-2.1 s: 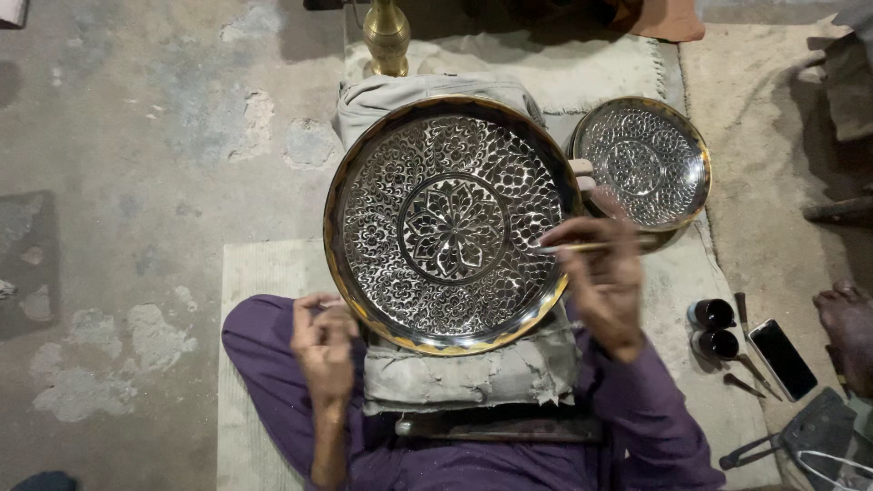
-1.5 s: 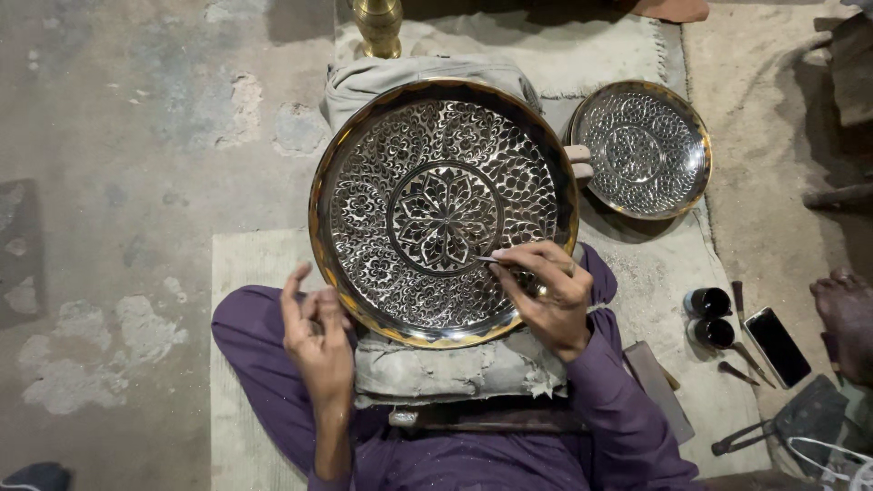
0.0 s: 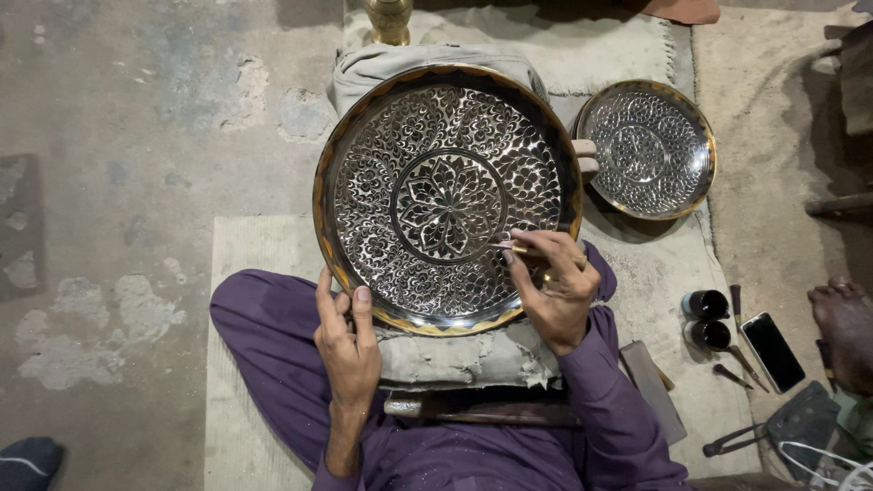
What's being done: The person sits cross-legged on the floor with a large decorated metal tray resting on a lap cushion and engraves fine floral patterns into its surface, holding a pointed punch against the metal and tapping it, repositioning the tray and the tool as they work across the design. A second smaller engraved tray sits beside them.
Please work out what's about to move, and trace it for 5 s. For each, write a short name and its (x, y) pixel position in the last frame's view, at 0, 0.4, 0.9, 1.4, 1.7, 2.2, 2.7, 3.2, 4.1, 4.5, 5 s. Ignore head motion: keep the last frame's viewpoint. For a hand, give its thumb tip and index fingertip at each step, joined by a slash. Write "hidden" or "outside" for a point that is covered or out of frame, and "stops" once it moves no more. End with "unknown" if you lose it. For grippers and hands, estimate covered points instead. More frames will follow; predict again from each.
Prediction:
thin pointed engraving tool: (532, 251) (533, 256) (520, 243) (510, 260) (510, 263) (511, 262) (520, 250) (518, 250) (497, 180) (490, 200) (479, 186)
left hand: (360, 292)/(332, 262) (359, 291)/(332, 261) (352, 290)/(323, 262) (358, 290)/(313, 258) (374, 299)/(318, 259) (363, 293)/(330, 262) (374, 298)/(326, 263) (374, 299)/(329, 263) (440, 220)/(430, 181) (436, 226)/(425, 196) (433, 224)/(422, 195)
right hand: (510, 253)/(514, 232) (500, 258)/(504, 242) (500, 249)/(499, 236) (485, 267)/(486, 250) (486, 268)/(485, 252) (488, 268)/(487, 253) (490, 264)/(490, 248) (489, 262)/(490, 247) (478, 193)/(479, 171) (472, 209)/(468, 193) (463, 201)/(453, 189)

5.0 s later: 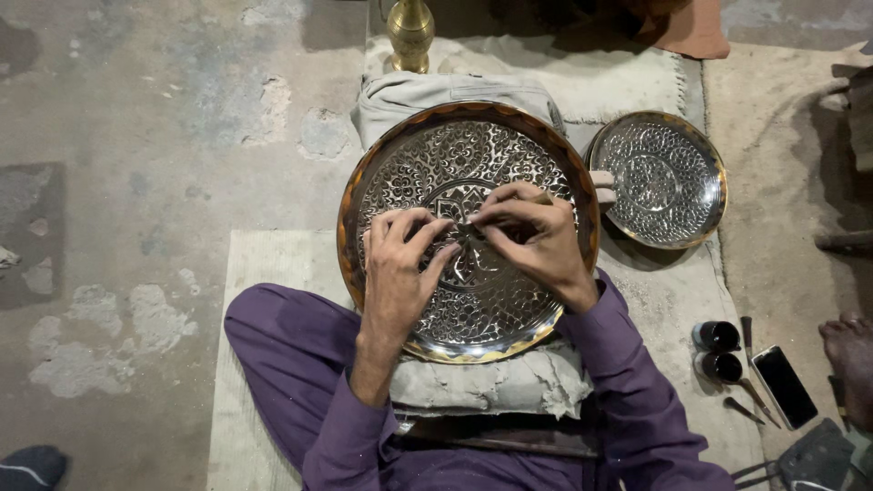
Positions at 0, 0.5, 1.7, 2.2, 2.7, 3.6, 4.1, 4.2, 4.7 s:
thin pointed engraving tool: (502, 214) (509, 224) (508, 222) (506, 219) (508, 220) (520, 224) stops

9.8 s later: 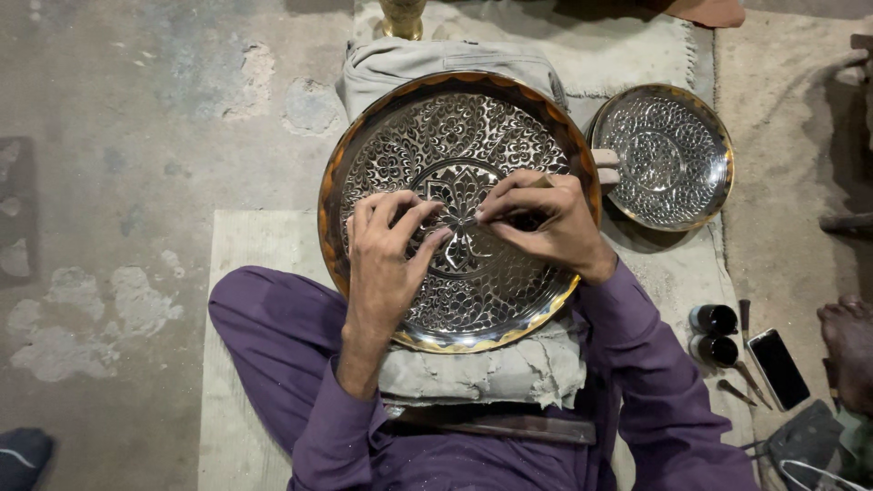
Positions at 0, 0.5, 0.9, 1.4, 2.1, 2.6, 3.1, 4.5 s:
thin pointed engraving tool: (507, 200) (508, 200) (508, 201) (509, 202) (545, 232) (595, 167) (521, 229) (514, 228)
left hand: (446, 236)/(434, 205) (446, 235)/(434, 204) (446, 236)/(434, 204) (446, 235)/(434, 205) (374, 213)/(370, 192) (351, 291)/(342, 297) (335, 282)/(336, 276) (369, 302)/(362, 299)
right hand: (490, 226)/(481, 215) (489, 226)/(481, 215) (489, 226)/(481, 216) (492, 225)/(484, 213) (523, 230)/(525, 223) (563, 170)/(568, 162) (495, 237)/(492, 223) (490, 237)/(487, 225)

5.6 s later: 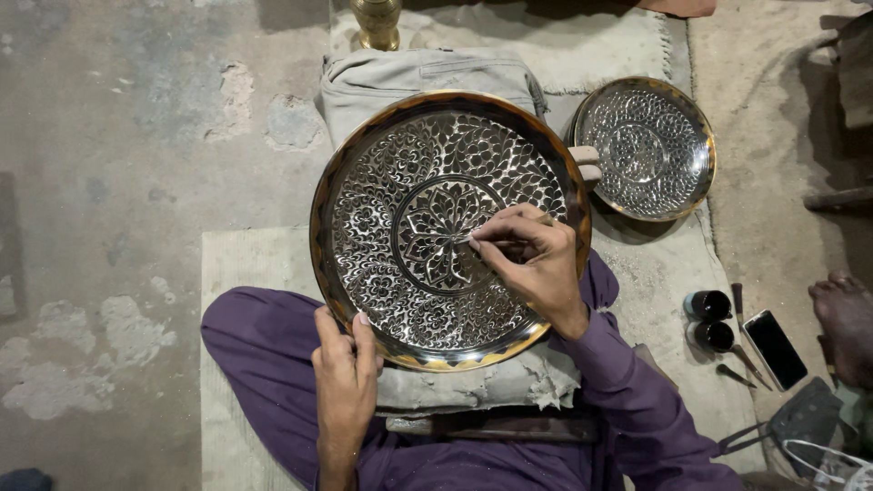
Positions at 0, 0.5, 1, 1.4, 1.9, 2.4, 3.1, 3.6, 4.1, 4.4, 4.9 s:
thin pointed engraving tool: (502, 233) (512, 234) (507, 237) (504, 235) (503, 235) (504, 237) (503, 236) (503, 237) (504, 217) stops
left hand: (362, 316)/(355, 318) (325, 280)/(319, 270) (384, 340)/(373, 352) (386, 341)/(370, 335) (385, 340)/(370, 332) (385, 341)/(369, 330) (386, 342)/(368, 337) (386, 340)/(369, 341) (386, 341)/(368, 340) (386, 342)/(370, 334) (386, 341)/(371, 330)
right hand: (479, 244)/(477, 233) (489, 247)/(486, 236) (485, 249)/(482, 240) (481, 246)/(477, 235) (480, 244)/(477, 233) (481, 247)/(478, 236) (479, 245)/(477, 234) (481, 248)/(477, 239) (478, 229)/(475, 215) stops

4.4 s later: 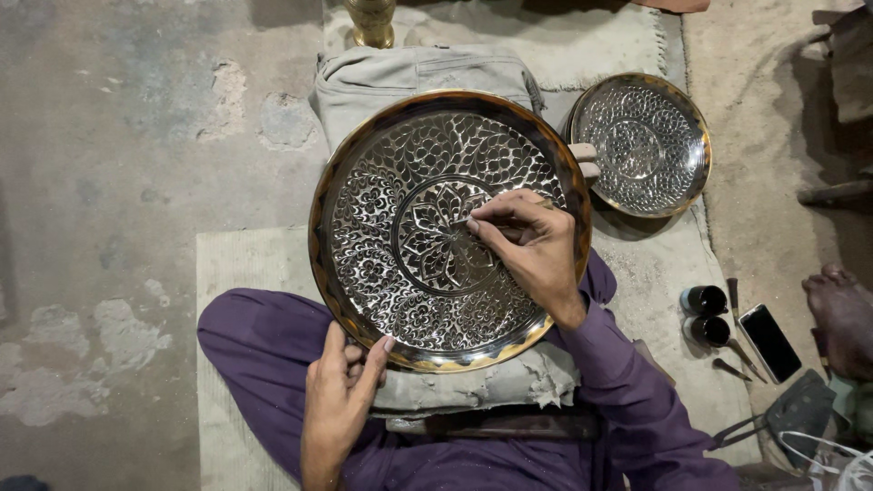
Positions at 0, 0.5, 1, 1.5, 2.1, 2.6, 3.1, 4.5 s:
thin pointed engraving tool: (502, 214) (502, 215) (501, 215) (502, 217) (486, 207) (482, 204) (485, 205) (527, 225)
left hand: (386, 343)/(370, 336) (386, 343)/(370, 331) (386, 344)/(372, 329) (386, 343)/(372, 332) (329, 299)/(324, 287) (347, 308)/(332, 287) (347, 309)/(335, 288) (381, 356)/(368, 372)
right hand: (477, 227)/(473, 213) (476, 227)/(473, 217) (477, 226)/(475, 216) (477, 230)/(473, 223) (467, 228)/(462, 216) (463, 224)/(457, 210) (463, 227)/(458, 214) (502, 237)/(503, 224)

